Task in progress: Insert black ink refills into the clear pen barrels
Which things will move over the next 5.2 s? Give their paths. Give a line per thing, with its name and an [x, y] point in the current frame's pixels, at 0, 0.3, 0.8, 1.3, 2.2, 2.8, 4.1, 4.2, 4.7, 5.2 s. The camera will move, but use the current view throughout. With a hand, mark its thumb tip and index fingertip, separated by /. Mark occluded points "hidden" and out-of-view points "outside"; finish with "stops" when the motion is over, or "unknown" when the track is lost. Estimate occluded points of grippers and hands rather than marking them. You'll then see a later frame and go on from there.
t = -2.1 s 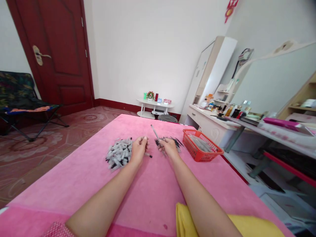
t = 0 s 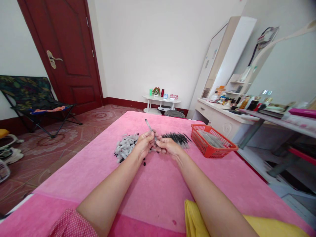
clear pen barrel: [150, 128] [142, 128] [160, 143] [166, 132] [152, 137] [151, 136] stops
left hand: [156, 133]/[156, 133] [150, 130]/[149, 131] [162, 140]/[163, 140] [167, 146]/[167, 146] [156, 137]/[155, 137] [156, 136]/[156, 137] [154, 136]/[155, 137] stops
right hand: [155, 142]/[156, 148] [159, 147]/[160, 146] [168, 131]/[165, 136] [172, 134]/[172, 133] [163, 141]/[164, 144] [164, 140]/[165, 144] [167, 143]/[168, 142] [164, 147]/[165, 146] [163, 140]/[164, 144] [188, 146]/[192, 148]

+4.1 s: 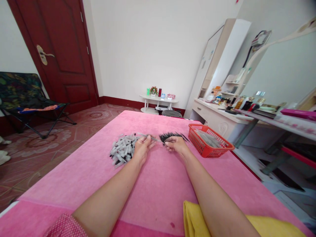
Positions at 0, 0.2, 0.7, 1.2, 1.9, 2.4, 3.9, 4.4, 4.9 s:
pile of pen caps: [123, 149] [123, 149] [123, 149] [123, 149] [123, 149] [123, 149] [123, 149] [123, 149] [130, 145]
clear pen barrel: [146, 136] [146, 136] [147, 136] [147, 136] [155, 136] [156, 141] [196, 119] hidden hidden
left hand: [152, 136]/[152, 137] [150, 135]/[150, 135] [150, 135]/[151, 135] [150, 135]/[151, 135] [160, 140]/[161, 141] [157, 139]/[161, 142] [158, 141]/[156, 136] [165, 150]/[169, 149] [143, 179]/[150, 157]
right hand: [165, 143]/[165, 142] [162, 147]/[162, 146] [161, 140]/[161, 144] [186, 146]/[190, 148] [160, 150]/[162, 153] [161, 151]/[162, 154] [195, 127]/[196, 126] [177, 131]/[176, 129] [159, 150]/[158, 142]

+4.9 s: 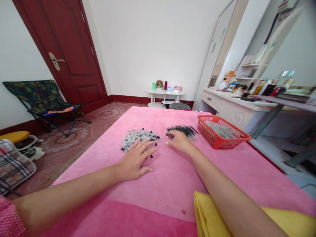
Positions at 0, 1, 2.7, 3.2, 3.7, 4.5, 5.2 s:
bunch of black ink refills: [184, 132] [184, 132] [178, 132] [182, 133] [182, 131] [181, 129] [189, 136]
left hand: [153, 170]/[158, 149] [131, 130]/[130, 127] [168, 141]/[170, 134] [182, 141]/[184, 128] unknown
right hand: [167, 143]/[166, 135] [163, 143]/[162, 134] [183, 127]/[189, 123] [186, 127]/[191, 128] [178, 134]/[186, 130] [182, 136]/[185, 131] [188, 140]/[193, 137]

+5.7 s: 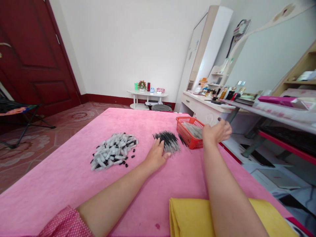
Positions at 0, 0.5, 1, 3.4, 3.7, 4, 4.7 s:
red plastic basket: [193, 133] [194, 133] [176, 125] [132, 108] [133, 107] [137, 107] [139, 103]
bunch of clear pen barrels: [194, 130] [193, 131] [176, 124] [127, 125] stops
left hand: [171, 154]/[167, 143] [177, 158]/[180, 144] [149, 117]/[150, 118] [120, 114]/[122, 114] [121, 114]/[124, 114] [123, 116]/[125, 116] [123, 118]/[124, 116]
right hand: [211, 125]/[220, 119] [216, 133]/[219, 126] [201, 116]/[204, 108] [147, 116]/[146, 116] [147, 115]/[147, 116] [148, 115]/[148, 116] [149, 113]/[150, 112]

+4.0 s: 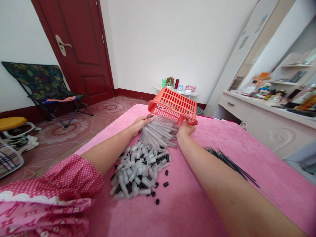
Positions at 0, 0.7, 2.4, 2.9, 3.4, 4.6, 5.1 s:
red plastic basket: [173, 107] [178, 102] [303, 177] outside outside outside outside
left hand: [155, 118]/[155, 117] [154, 121]/[155, 117] [132, 132]/[134, 126] [132, 133]/[134, 127] [133, 136]/[134, 128] [142, 143]/[152, 133] [129, 144]/[139, 126]
right hand: [184, 120]/[183, 120] [188, 117]/[189, 115] outside outside [265, 140]/[262, 131] [183, 181]/[176, 171] [169, 151]/[172, 149]

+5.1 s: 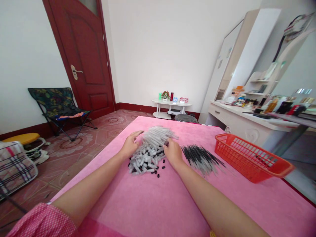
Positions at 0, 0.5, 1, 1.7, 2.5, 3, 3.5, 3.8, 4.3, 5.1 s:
clear pen barrel: hidden [166, 146] [172, 149] [156, 138] [154, 139] [157, 141] [162, 143] [160, 144] [152, 139] [164, 144]
black ink refill: hidden hidden hidden hidden [178, 150] [179, 149] [179, 148] [166, 143] [154, 139] [165, 144]
left hand: [139, 142]/[145, 131] [168, 138]/[170, 140] [179, 148]/[178, 146] [163, 136]/[163, 137] [159, 136]/[159, 136] [162, 138]/[161, 139] [168, 142]/[168, 142] [165, 138]/[165, 139] [155, 136]/[155, 137] [168, 142]/[167, 142]
right hand: [165, 146]/[167, 145] [170, 149]/[167, 146] [198, 158]/[199, 158] [193, 167]/[192, 161] [187, 157]/[183, 158] [190, 154]/[186, 154] [189, 152]/[185, 154] [187, 139]/[185, 135] [165, 172]/[158, 171] [179, 148]/[179, 146]

